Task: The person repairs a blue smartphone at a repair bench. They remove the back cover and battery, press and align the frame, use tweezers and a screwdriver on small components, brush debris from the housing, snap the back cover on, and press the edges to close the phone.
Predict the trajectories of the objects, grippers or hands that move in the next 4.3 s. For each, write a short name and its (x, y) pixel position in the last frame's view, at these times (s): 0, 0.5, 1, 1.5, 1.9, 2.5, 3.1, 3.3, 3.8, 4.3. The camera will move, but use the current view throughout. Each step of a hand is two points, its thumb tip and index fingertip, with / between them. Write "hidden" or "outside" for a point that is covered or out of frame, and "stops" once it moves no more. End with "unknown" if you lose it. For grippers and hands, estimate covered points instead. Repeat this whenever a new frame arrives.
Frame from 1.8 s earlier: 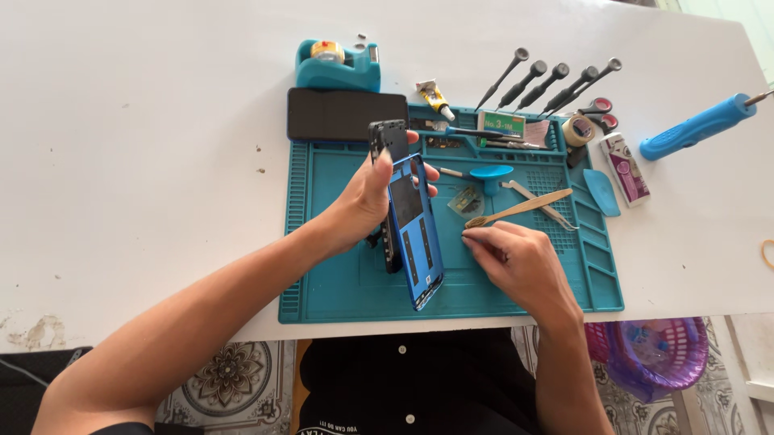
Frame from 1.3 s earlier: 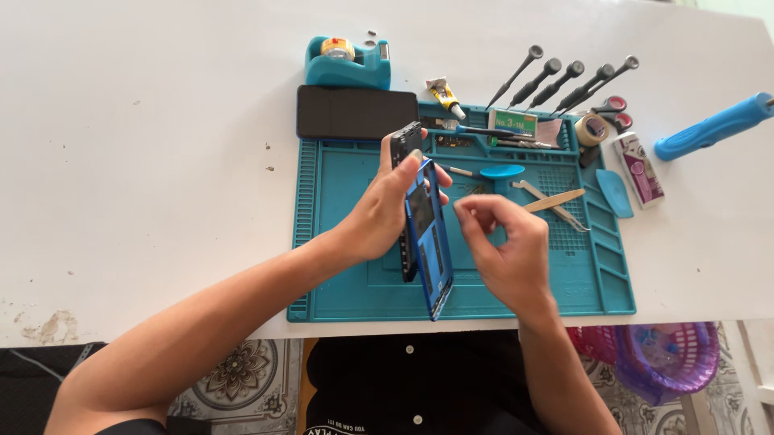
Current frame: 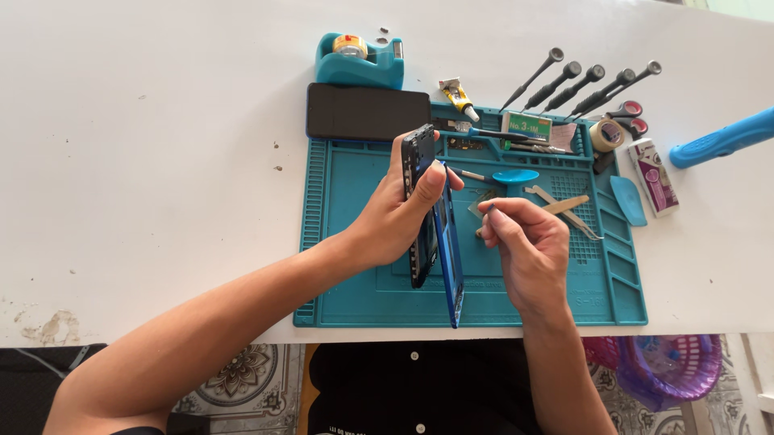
tiny blue side button: (490, 209) (486, 203) (474, 208) (482, 206) (481, 207) (476, 206) hidden hidden hidden hidden
left hand: (436, 170)/(436, 134) (433, 172)/(437, 135) (434, 171)/(438, 137) (432, 169)/(436, 135) (432, 169)/(439, 138) (432, 168)/(438, 136) (431, 171)/(437, 137) (431, 170)/(438, 135) (429, 172)/(435, 139) (429, 176)/(448, 172)
right hand: (494, 214)/(483, 207) (493, 213)/(479, 203) (485, 212)/(478, 208) (498, 208)/(484, 197) (496, 209)/(482, 205) (491, 207)/(477, 204) (457, 209)/(456, 195) (450, 207)/(449, 192) (455, 214)/(455, 205) (451, 214)/(450, 206)

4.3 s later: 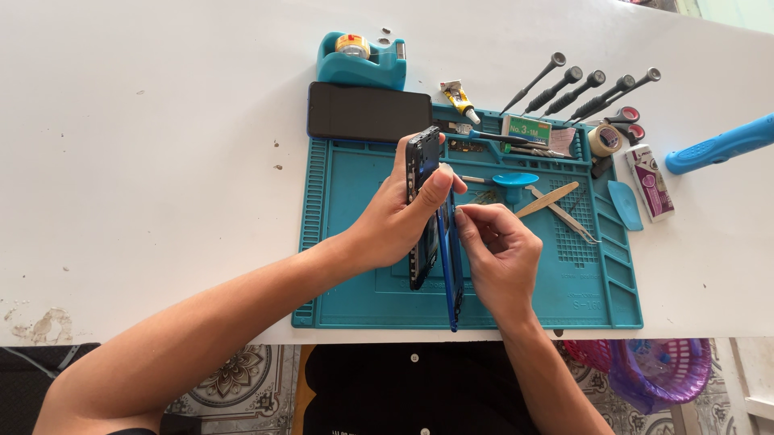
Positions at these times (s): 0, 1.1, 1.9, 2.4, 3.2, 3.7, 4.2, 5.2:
left hand: (441, 179)/(456, 175) (441, 180)/(455, 177) (449, 179)/(438, 138) (451, 182)/(440, 139) (450, 183)/(442, 143) (451, 186)/(445, 143) (450, 185)/(443, 143) (452, 191)/(440, 138)

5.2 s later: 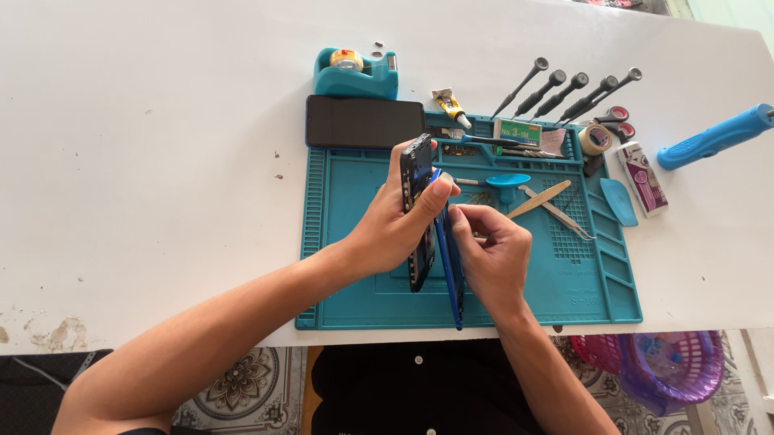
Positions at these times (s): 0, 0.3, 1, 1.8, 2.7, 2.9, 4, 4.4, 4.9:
opened black phone body with exposed battery: (418, 214) (420, 216) (421, 216) (424, 218) (395, 197) (386, 199) (326, 238) stops
blue phone back cover: (450, 249) (451, 251) (454, 254) (459, 255) (471, 304) (464, 300) (469, 301) stops
left hand: (442, 186)/(431, 138) (447, 193)/(432, 140) (448, 193)/(435, 141) (449, 183)/(438, 148) (401, 117)/(416, 150) (415, 138)/(405, 141) (338, 200)/(296, 177) (358, 155)/(313, 110) (407, 60)/(391, 62)
right hand: (455, 211)/(449, 206) (454, 211)/(448, 207) (456, 213)/(450, 207) (467, 227)/(463, 207) (489, 359)/(484, 246) (483, 357)/(472, 249) (484, 360)/(475, 262) (491, 169)/(480, 153) (427, 39)/(419, 47)

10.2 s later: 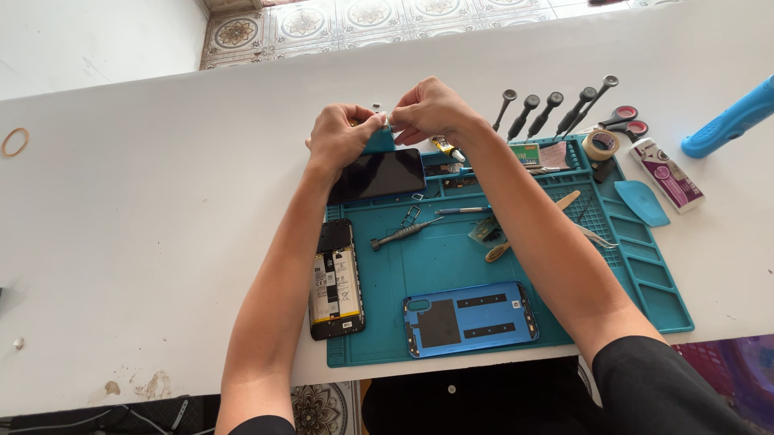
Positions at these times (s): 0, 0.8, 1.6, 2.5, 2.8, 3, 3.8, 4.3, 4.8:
small piece of tape: (386, 118) (387, 121) (394, 118) (396, 19) (394, 17) (394, 18) (390, 11) stops
left hand: (384, 118)/(378, 124) (384, 119)/(377, 124) (388, 121)/(358, 100) (393, 39)/(397, 26) (388, 36)/(391, 20) (388, 36)/(391, 20) (380, 31)/(386, 18) stops
right hand: (392, 113)/(394, 121) (391, 115)/(392, 122) (399, 110)/(399, 110) (405, 11)/(397, 9) (402, 9)/(396, 9) (402, 10)/(398, 11) outside/(402, 3) (397, 6)/(393, 1) (405, 2)/outside

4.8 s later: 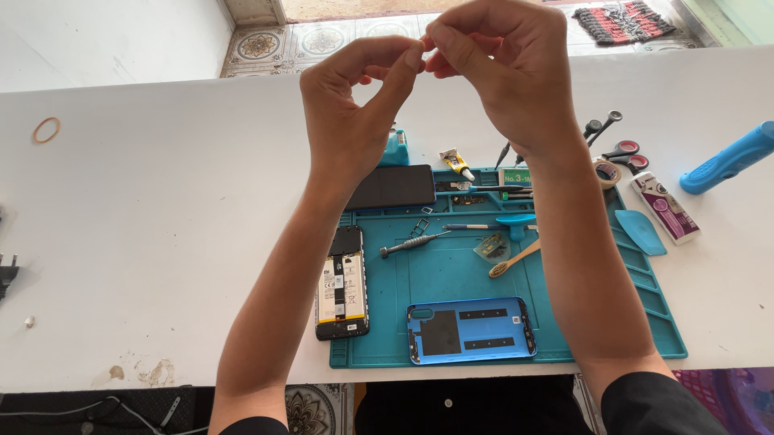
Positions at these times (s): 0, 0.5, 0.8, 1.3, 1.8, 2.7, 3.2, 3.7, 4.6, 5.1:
blue phone back cover: (470, 331) (470, 331) (470, 331) (470, 331) (470, 331) (470, 331) (470, 331) (470, 331) (470, 331) (482, 317)
small piece of tape: (424, 41) (416, 37) (421, 39) (417, 38) (419, 43) (424, 45) (427, 46) (470, 171) (523, 322) (532, 319)
left hand: (414, 60)/(421, 47) (414, 54)/(418, 44) (410, 57)/(416, 46) (412, 54)/(416, 44) (412, 59)/(418, 47) (419, 64)/(423, 55) (417, 61)/(421, 51) (418, 63)/(421, 55) (439, 380)/(409, 298) (482, 329)/(445, 282)
right hand: (438, 36)/(432, 33) (431, 39)/(423, 34) (433, 36)/(427, 30) (430, 42)/(424, 36) (431, 45)/(427, 38) (460, 42)/(455, 41) (442, 45)/(435, 41) (448, 41)/(443, 44) (534, 330)/(526, 322) (545, 323)/(533, 315)

